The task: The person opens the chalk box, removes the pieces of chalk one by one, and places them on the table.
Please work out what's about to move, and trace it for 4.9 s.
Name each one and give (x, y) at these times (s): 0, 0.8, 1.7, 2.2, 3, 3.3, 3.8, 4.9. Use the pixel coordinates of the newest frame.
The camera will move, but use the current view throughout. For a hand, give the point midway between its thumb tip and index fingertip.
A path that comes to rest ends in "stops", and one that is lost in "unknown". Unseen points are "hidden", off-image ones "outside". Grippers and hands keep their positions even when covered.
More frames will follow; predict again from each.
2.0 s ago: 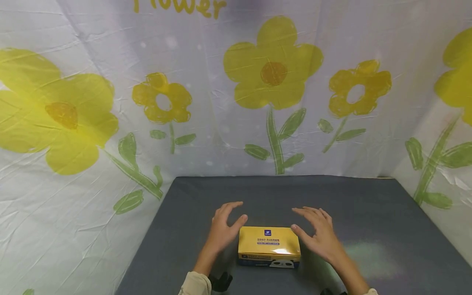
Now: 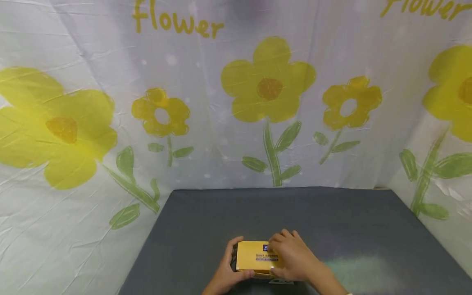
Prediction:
right hand: (262, 261) (262, 255) (265, 247) (289, 249) (290, 250) (285, 239) (282, 225) (280, 227)

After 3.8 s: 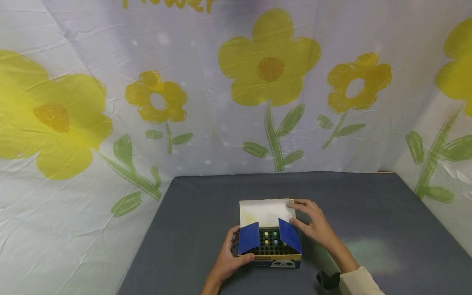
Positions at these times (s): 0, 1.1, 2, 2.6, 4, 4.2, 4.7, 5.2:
left hand: (242, 236) (243, 237) (241, 233) (253, 233) (232, 228) (228, 232) (228, 237) (234, 240)
right hand: (284, 212) (281, 214) (284, 219) (275, 229) (293, 226) (299, 231) (303, 239) (296, 241)

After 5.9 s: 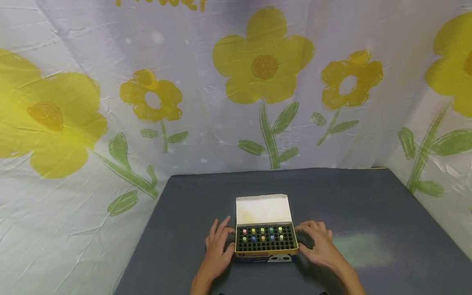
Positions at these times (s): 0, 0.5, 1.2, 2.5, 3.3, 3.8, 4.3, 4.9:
off-white chalk stick: (281, 238) (281, 238) (281, 238) (281, 238) (281, 237) (280, 235) (281, 232) (289, 225)
left hand: (231, 237) (231, 237) (231, 226) (242, 229) stops
right hand: (291, 236) (291, 236) (298, 237) (276, 238) (274, 237) (274, 232) (276, 223) (285, 214)

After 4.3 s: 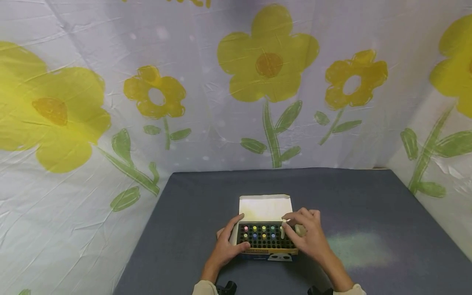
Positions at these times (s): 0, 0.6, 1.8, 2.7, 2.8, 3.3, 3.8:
off-white chalk stick: (283, 230) (291, 224) (327, 233) (332, 251) (331, 251) (329, 253) (329, 247)
right hand: (278, 222) (287, 213) (321, 220) (321, 237) (320, 238) (318, 240) (316, 226)

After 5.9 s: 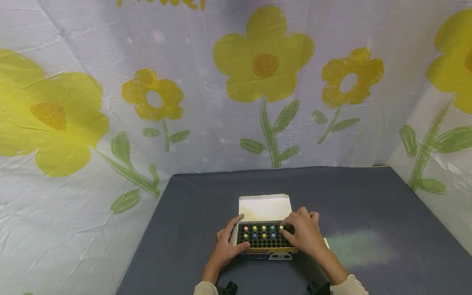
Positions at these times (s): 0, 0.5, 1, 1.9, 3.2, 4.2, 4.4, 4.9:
pale yellow chalk stick: (282, 228) (281, 227) (280, 225) (286, 220) (319, 225) (343, 249) (343, 252) (339, 251)
right hand: (276, 229) (275, 227) (275, 224) (283, 213) (316, 215) (336, 235) (334, 238) (327, 237)

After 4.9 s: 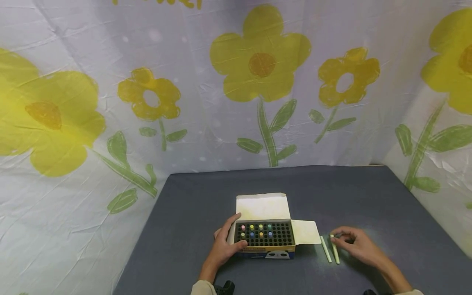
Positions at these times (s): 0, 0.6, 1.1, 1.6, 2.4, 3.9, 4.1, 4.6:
right hand: (324, 236) (321, 238) (321, 236) (320, 226) (294, 223) (264, 236) (264, 236) (265, 233)

